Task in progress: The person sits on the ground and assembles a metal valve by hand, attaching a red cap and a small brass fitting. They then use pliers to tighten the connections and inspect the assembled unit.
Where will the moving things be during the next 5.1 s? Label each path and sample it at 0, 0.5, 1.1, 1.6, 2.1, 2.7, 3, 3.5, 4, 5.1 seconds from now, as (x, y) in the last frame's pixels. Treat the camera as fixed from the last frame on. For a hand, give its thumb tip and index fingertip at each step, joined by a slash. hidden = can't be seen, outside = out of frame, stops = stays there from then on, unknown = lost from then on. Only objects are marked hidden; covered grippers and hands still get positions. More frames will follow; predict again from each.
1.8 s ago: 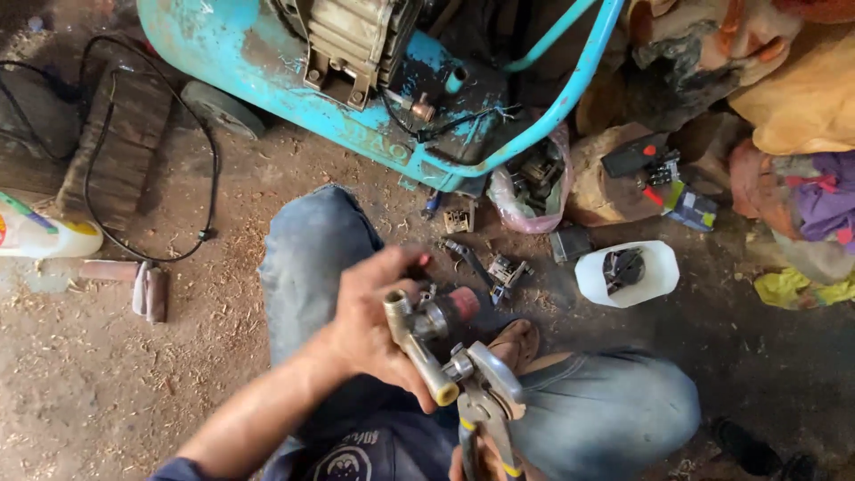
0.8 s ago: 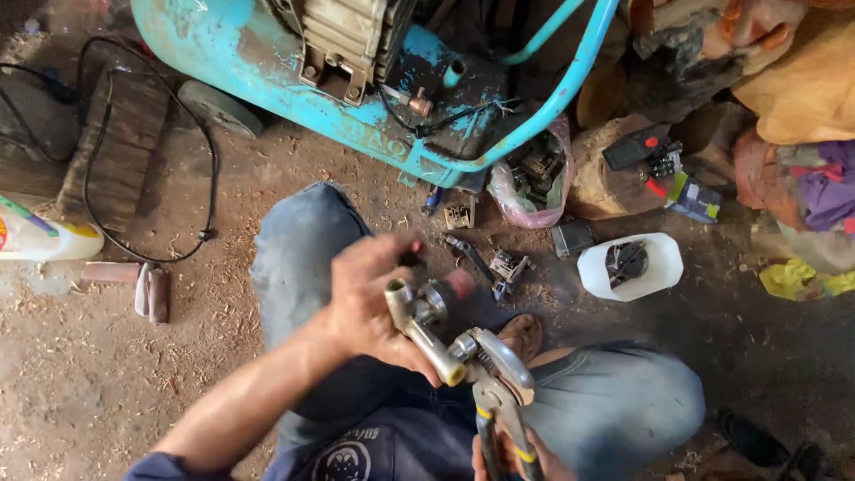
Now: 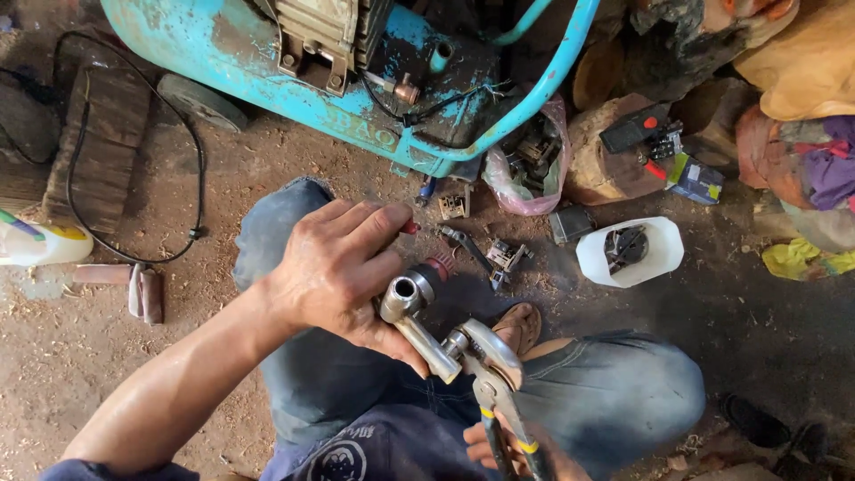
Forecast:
metal valve manifold with red cap: (414, 305) (410, 308) (439, 337) (418, 282) (437, 300) (440, 300) (429, 290) (402, 312) (403, 317) (418, 296)
pliers with black and yellow handles: (493, 393) (486, 396) (492, 395) (553, 382) (499, 381) (498, 354) (524, 362) (484, 385) hidden hidden
small brass threaded fitting: (456, 343) (454, 350) (467, 360) (445, 281) (466, 306) (475, 297) (460, 279) (423, 331) (422, 341) (451, 294)
left hand: (438, 364)/(404, 258) (438, 377)/(397, 267) (430, 399)/(453, 298) (401, 287)/(400, 304) (417, 298)/(426, 316) (428, 290)/(439, 322) (410, 265)/(426, 311) (372, 317)/(412, 325) (377, 317)/(412, 329) (398, 270)/(394, 313)
right hand: (504, 419)/(476, 438) (499, 421)/(469, 437) (491, 433)/(469, 410) (554, 417)/(506, 429) (498, 425)/(449, 436) (477, 452)/(489, 403) (542, 444)/(517, 433) (483, 365)/(475, 356) unknown

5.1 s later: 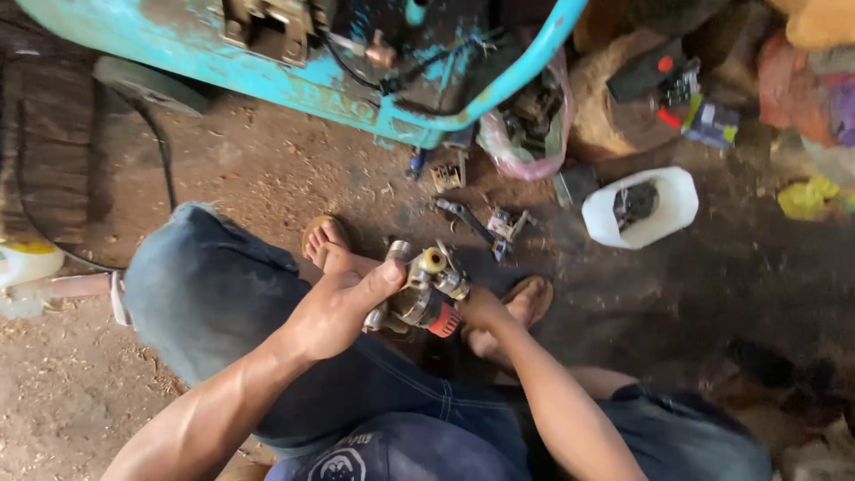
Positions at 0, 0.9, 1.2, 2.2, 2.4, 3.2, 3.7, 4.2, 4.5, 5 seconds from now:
metal valve manifold with red cap: (417, 290) (443, 291) (445, 293) (446, 297) (443, 293) (440, 293) (426, 252) (436, 204) (417, 174) (410, 181)
small brass threaded fitting: (454, 285) (482, 298) (483, 295) (486, 301) (486, 297) (484, 289) (511, 305) (575, 310) (642, 288) (607, 266)
left hand: (391, 265)/(393, 310) (424, 279)/(418, 323) (428, 279)/(418, 325) (427, 278)/(435, 327) (425, 274)/(434, 330) (419, 267)/(429, 325) (411, 242)/(423, 286) (444, 221)/(407, 215) (404, 195)/(400, 182) (411, 263)/(407, 252)
right hand: (454, 302)/(464, 306) (466, 320)/(461, 286) (475, 310)/(481, 292) (476, 304)/(501, 292) (473, 305)/(510, 283) (487, 313)/(493, 271) (497, 320)/(524, 296) (588, 326)/(573, 295) (633, 310)/(665, 271) (598, 288)/(617, 251)

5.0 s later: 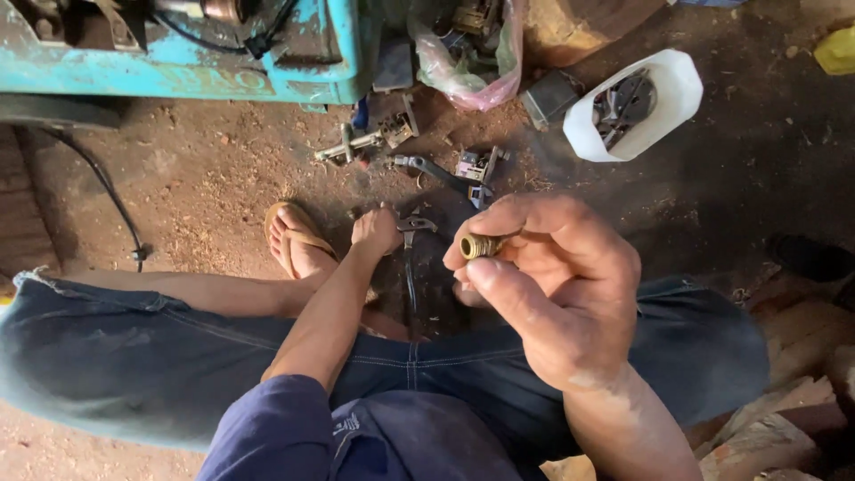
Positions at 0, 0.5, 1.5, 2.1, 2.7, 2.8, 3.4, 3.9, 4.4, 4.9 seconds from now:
small brass threaded fitting: (480, 246) (520, 231) (413, 286) (411, 280) (410, 286) (408, 282) (407, 284) (407, 286) (419, 294) (419, 304)
square silver valve body: hidden (368, 170) (346, 273) (357, 269) (357, 279) (358, 275) (358, 266) (364, 278) (351, 293) (370, 302)
left hand: (389, 232)/(383, 221) (347, 175)/(358, 149) (341, 268)/(347, 244) (350, 266)/(352, 239) (354, 284)/(353, 253) (353, 280)/(351, 246) (351, 267)/(356, 236) (360, 294)/(359, 264) (336, 346)/(335, 292) (388, 340)/(323, 265)
right hand: (475, 275)/(486, 224) (511, 258)/(534, 211) (399, 296)/(420, 269) (395, 296)/(411, 263) (385, 297)/(402, 287) (387, 298)/(401, 268) (396, 289)/(403, 263) (388, 300)/(402, 288) (396, 307)/(412, 284) (391, 318)/(405, 296)

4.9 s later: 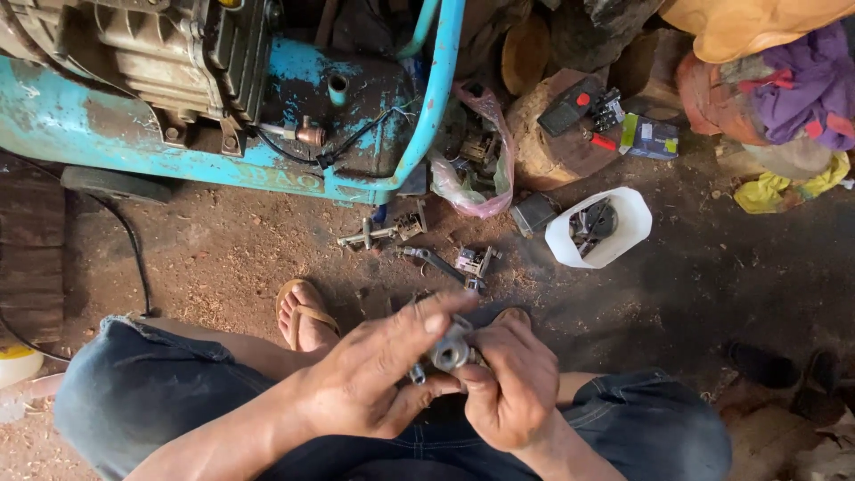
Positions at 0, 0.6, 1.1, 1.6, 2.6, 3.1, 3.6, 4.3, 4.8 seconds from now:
small brass threaded fitting: (477, 357) (474, 351) (483, 354) (483, 353) (483, 345) hidden hidden (469, 332) (477, 297)
square silver valve body: (445, 351) (447, 330) (445, 348) (448, 353) (448, 346) (454, 342) (460, 331) (434, 322) (447, 296)
left hand: (449, 387)/(443, 316) (436, 353)/(460, 288) (427, 375)/(451, 340) (441, 374)/(452, 341) (439, 371)/(451, 335) (441, 367)/(456, 329) (458, 343)/(463, 321) (439, 354)/(447, 309) (440, 286)/(452, 293)
right hand: (457, 366)/(463, 351) (460, 361)/(477, 336) (456, 369)/(476, 337) (484, 372)/(483, 322) (486, 364)/(474, 342) (482, 338)/(481, 351) (487, 319)/(480, 342) (468, 335)/(467, 336) (476, 299)/(475, 284)

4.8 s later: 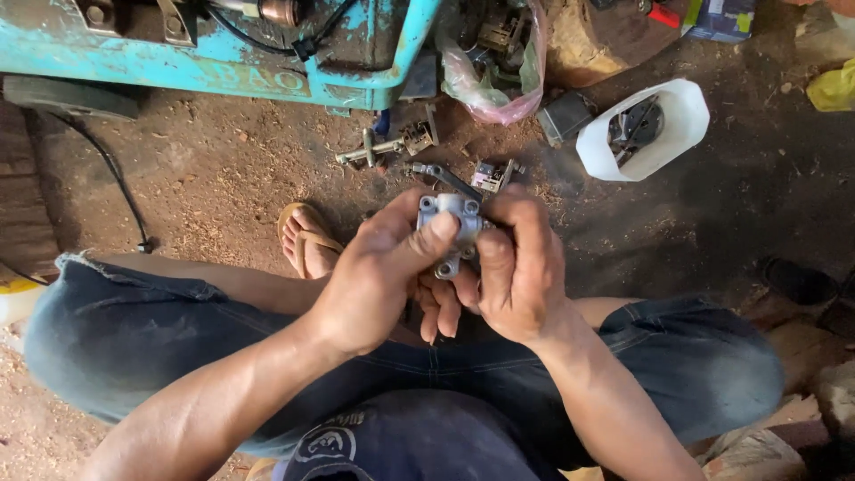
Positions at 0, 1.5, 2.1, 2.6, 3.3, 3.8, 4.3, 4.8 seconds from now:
small brass threaded fitting: (488, 230) (481, 228) (485, 235) (526, 230) (519, 245) (513, 256) (540, 257) hidden
square silver valve body: (450, 230) (437, 221) (442, 233) (447, 252) (449, 249) (469, 241) (488, 240) (457, 249)
left hand: (442, 218)/(456, 227) (439, 230)/(450, 208) (448, 276)/(458, 209) (437, 288)/(460, 244) (469, 285)/(447, 228) (449, 269)/(460, 220) (405, 204)/(415, 216) (436, 236)/(467, 201)
right hand: (486, 233)/(485, 215) (483, 258)/(484, 200) (499, 225)/(490, 227) (525, 255)/(520, 223) (510, 255)/(470, 235) (455, 287)/(465, 209) (468, 258)/(500, 198) (449, 266)/(474, 220)

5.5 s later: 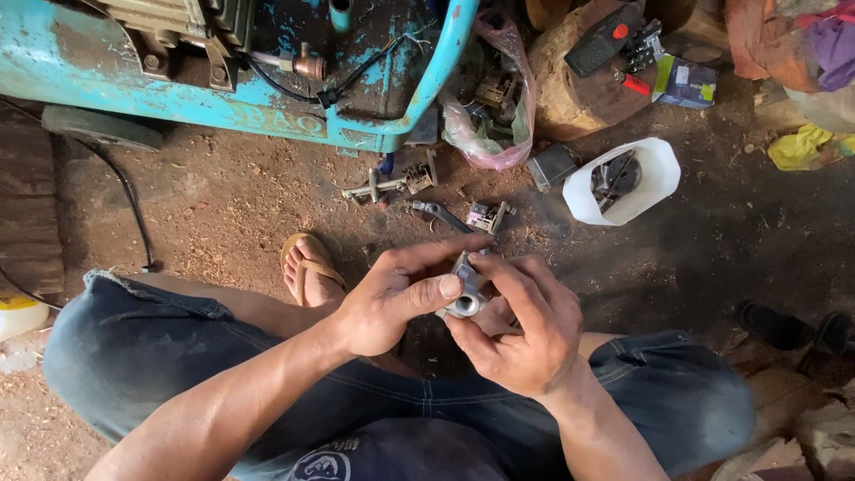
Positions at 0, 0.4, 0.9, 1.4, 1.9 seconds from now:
square silver valve body: (464, 289) (453, 266) (333, 202) (456, 269) (491, 263)
left hand: (457, 292)/(486, 246) (453, 293)/(468, 235) (332, 218)/(376, 167) (463, 294)/(470, 241) (435, 251)/(445, 206)
right hand: (456, 304)/(478, 258) (475, 300)/(514, 242) (591, 256)/(618, 223) (443, 287)/(470, 239) (474, 283)/(514, 233)

